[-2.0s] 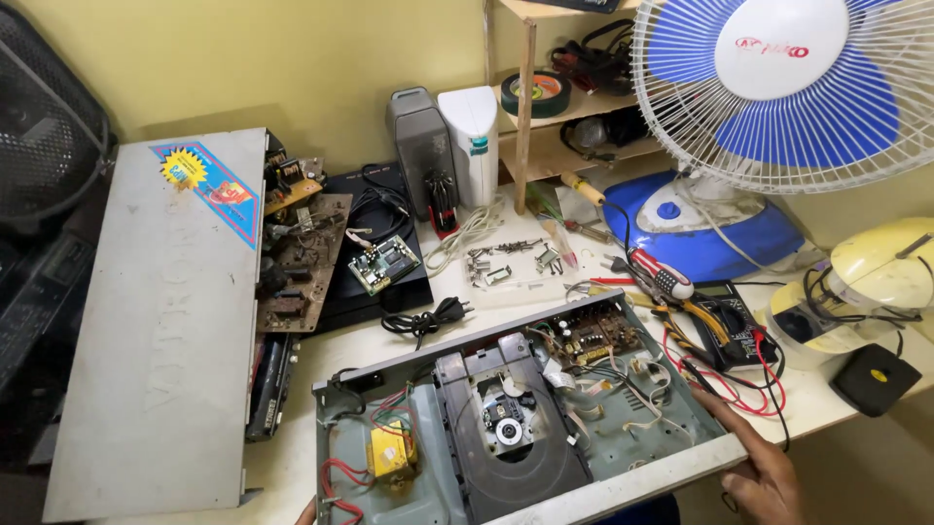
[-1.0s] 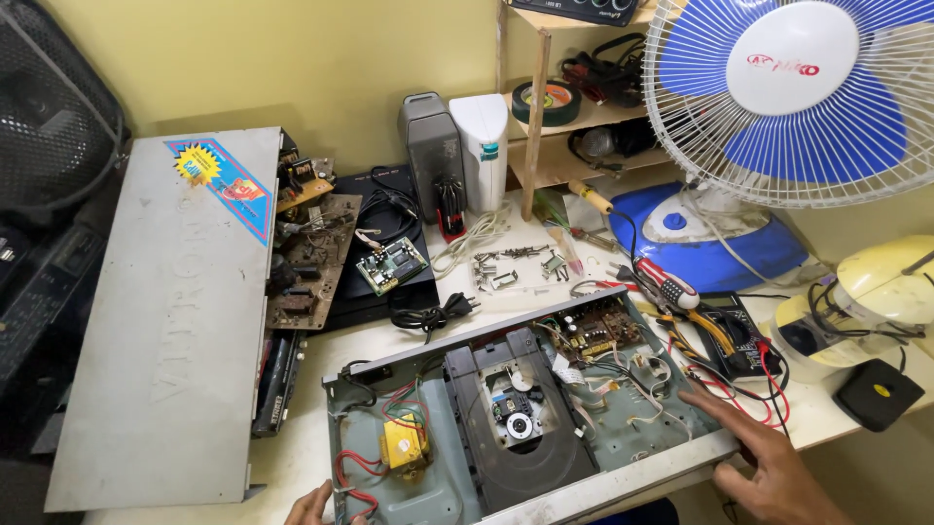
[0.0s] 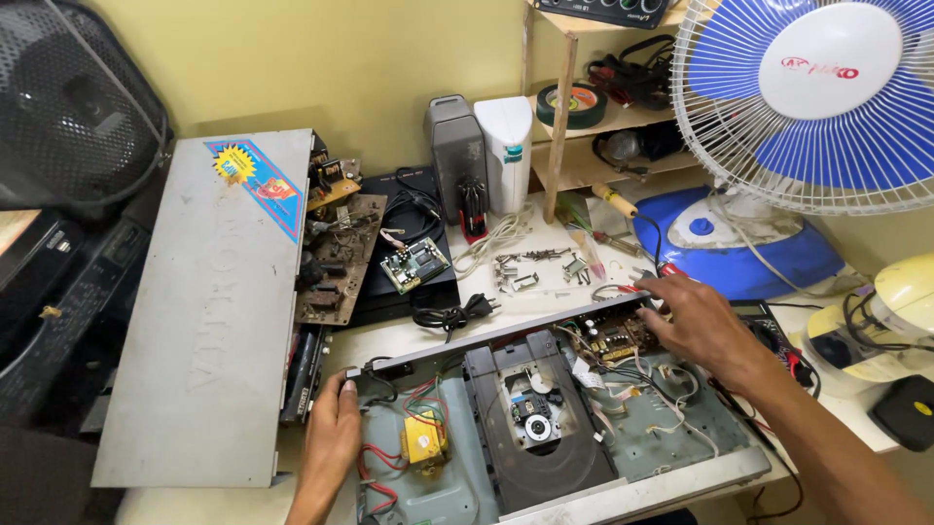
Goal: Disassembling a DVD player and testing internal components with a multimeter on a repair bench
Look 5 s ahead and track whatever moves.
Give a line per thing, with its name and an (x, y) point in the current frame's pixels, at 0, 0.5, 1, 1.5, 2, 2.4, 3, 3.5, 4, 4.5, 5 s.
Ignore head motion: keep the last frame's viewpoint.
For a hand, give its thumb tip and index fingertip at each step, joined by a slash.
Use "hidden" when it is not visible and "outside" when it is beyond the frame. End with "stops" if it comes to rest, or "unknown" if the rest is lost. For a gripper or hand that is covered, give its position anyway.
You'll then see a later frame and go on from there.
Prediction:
right hand: (641, 317)/(637, 280) (654, 304)/(627, 289) (654, 303)/(635, 297) (654, 301)/(640, 293) (652, 298)/(641, 285) (651, 296)/(641, 284) (651, 293)/(642, 287) (645, 295)/(647, 300) (643, 299)/(641, 293) (633, 298)/(637, 280) (641, 294)/(641, 284)

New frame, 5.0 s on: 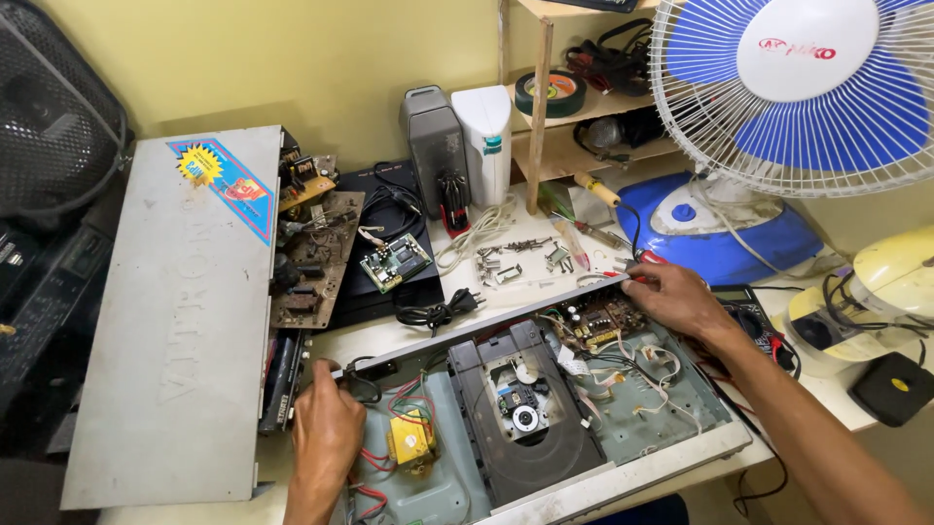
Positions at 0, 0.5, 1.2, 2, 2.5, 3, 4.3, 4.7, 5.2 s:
yellow and black handled pliers: (717, 320) (717, 320) (717, 320) (717, 320) (717, 320) (717, 320) (717, 320) (700, 322) (696, 315)
left hand: (333, 397)/(335, 372) (334, 396)/(339, 372) (365, 413)/(329, 365) (451, 503)/(435, 438) (518, 459)/(517, 429) (617, 346)/(627, 308) (634, 341)/(633, 302) (638, 350)/(627, 297) (630, 345)/(626, 300)
right hand: (625, 284)/(625, 274) (644, 273)/(637, 268) (644, 280)/(642, 268) (635, 299)/(633, 284) (660, 341)/(655, 330) (652, 338)/(651, 318) (686, 304)/(678, 282) (692, 355)/(702, 323) (698, 329)/(719, 348)

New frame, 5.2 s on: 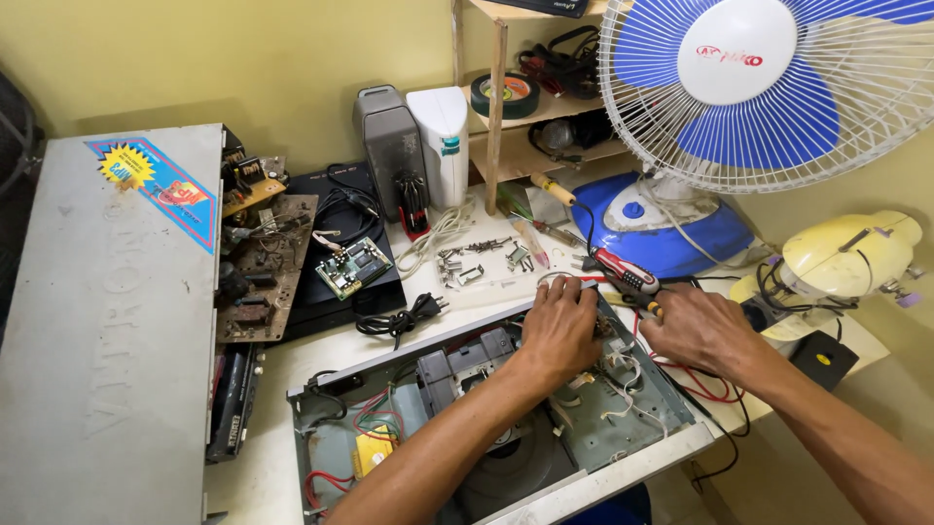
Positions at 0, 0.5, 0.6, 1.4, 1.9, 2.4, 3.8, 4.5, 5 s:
yellow and black handled pliers: (654, 308) (695, 350) (693, 350) (662, 334) (654, 336) stops
left hand: (592, 341)/(586, 297) (583, 340)/(612, 324) (589, 341)/(619, 325) (591, 341)/(618, 325) (591, 343)/(618, 326) (595, 346)/(617, 327) (597, 341)/(600, 329) (605, 342)/(596, 323) (602, 335)/(597, 321)
right hand: (655, 322)/(674, 338) (744, 381)/(711, 356) (747, 369)/(721, 362) (694, 344)/(698, 344) (687, 340)/(690, 344) (701, 336)/(697, 337) (685, 331)/(691, 339) stops

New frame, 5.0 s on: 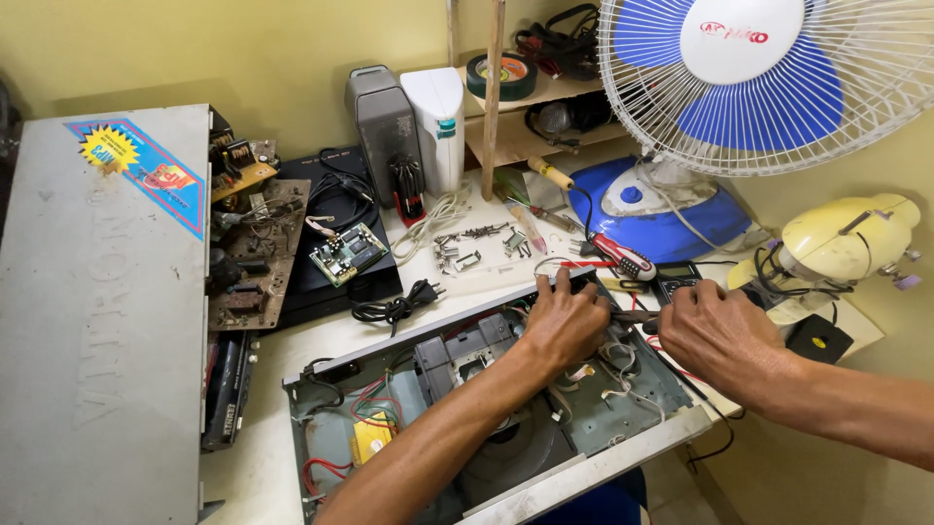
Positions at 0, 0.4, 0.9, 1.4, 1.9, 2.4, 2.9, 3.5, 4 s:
right hand: (689, 318)/(693, 322) (697, 320)/(701, 329) (687, 305)/(697, 315) (683, 286)/(691, 296) (679, 287)/(694, 299) (676, 290)/(688, 298) stops

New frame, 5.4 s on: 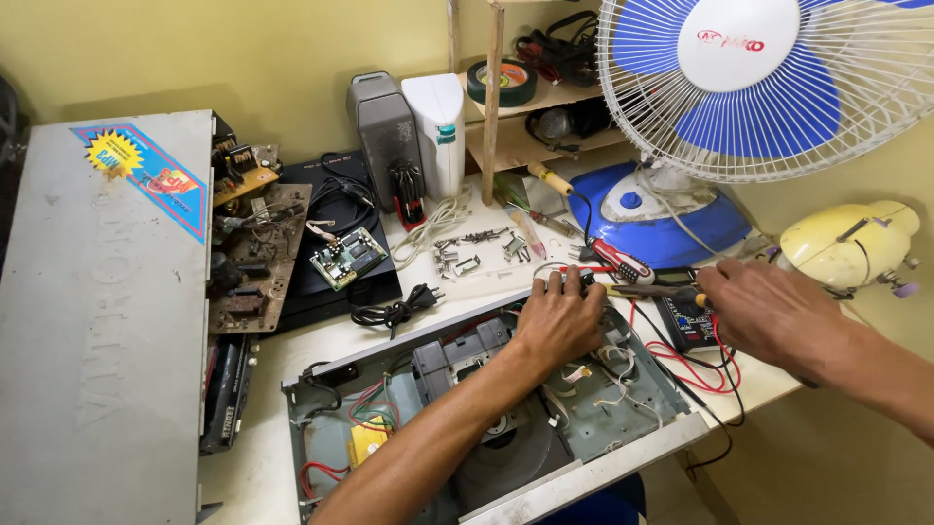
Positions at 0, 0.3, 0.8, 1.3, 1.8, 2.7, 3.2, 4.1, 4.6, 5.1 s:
yellow and black handled pliers: (682, 295) (665, 294) (651, 303) (646, 299) (658, 301) (680, 304) stops
left hand: (598, 331)/(590, 293) (601, 328)/(582, 287) (471, 304)/(467, 289) (351, 358)/(348, 328) (291, 405)/(275, 384) (283, 383)/(294, 379) (297, 383)/(299, 376) (291, 405)/(300, 378) (289, 403)/(289, 377) (287, 406)/(285, 378)
right hand: (734, 309)/(718, 293) (692, 316)/(688, 292) (667, 330)/(668, 301) (645, 325)/(655, 297) (585, 281)/(580, 266) (588, 278)/(583, 267) (591, 281)/(574, 271) (588, 281)/(574, 268) (588, 278)/(573, 265) (595, 277)/(578, 268)

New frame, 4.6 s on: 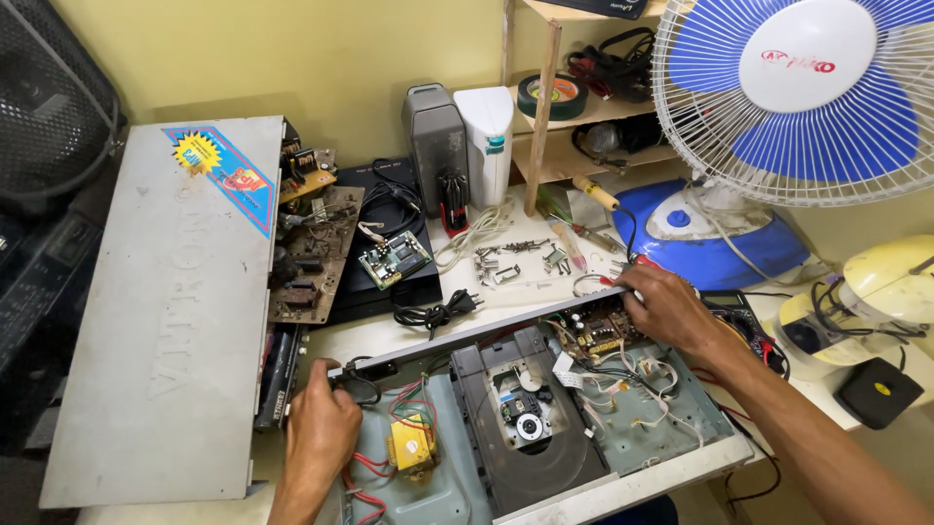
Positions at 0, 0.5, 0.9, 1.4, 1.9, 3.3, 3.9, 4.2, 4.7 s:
left hand: (331, 395)/(332, 370) (330, 397)/(329, 370) (328, 395)/(333, 376) (336, 385)/(342, 362) (335, 384)/(338, 350) (334, 360)/(335, 315) (335, 359)/(337, 324) stops
right hand: (630, 296)/(615, 281) (638, 295)/(620, 285) (638, 296)/(622, 289) (660, 283)/(648, 268) (678, 284)/(673, 269) (677, 287)/(664, 272) (679, 294)/(667, 272) (673, 291)/(668, 279) (661, 289)/(664, 277)

